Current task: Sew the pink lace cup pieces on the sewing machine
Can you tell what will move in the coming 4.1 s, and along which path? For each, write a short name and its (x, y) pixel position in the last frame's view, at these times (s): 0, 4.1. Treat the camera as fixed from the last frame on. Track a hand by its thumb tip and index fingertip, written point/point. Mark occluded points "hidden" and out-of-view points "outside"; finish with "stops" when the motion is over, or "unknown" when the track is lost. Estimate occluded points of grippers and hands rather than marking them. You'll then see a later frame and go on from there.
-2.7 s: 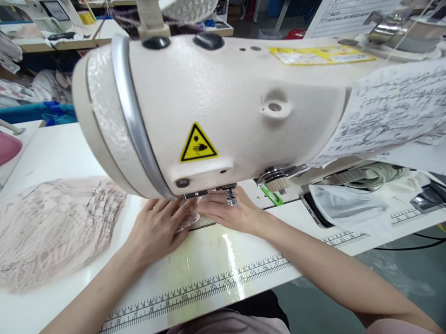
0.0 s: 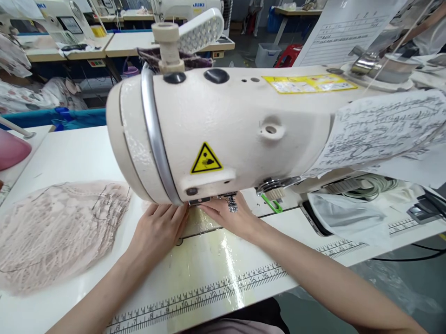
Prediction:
pink lace cup piece: (64, 232) (61, 309)
left hand: (186, 213)/(186, 206) (58, 237)/(60, 229)
right hand: (203, 206)/(191, 200) (205, 196)/(208, 202)

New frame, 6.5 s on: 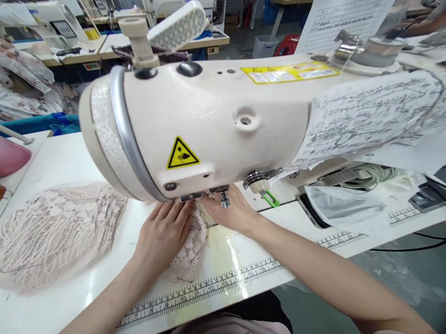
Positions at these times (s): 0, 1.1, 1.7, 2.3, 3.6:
pink lace cup piece: (188, 243) (180, 221) (182, 216) (183, 218) (179, 216)
left hand: (190, 217)/(192, 198) (188, 258)/(187, 248) (181, 234)/(192, 230) (184, 233)/(189, 226) (185, 228)/(193, 216)
right hand: (200, 194)/(198, 199) (215, 228)/(218, 235) (200, 227)/(199, 230) (197, 227)/(196, 230) (202, 211)/(194, 211)

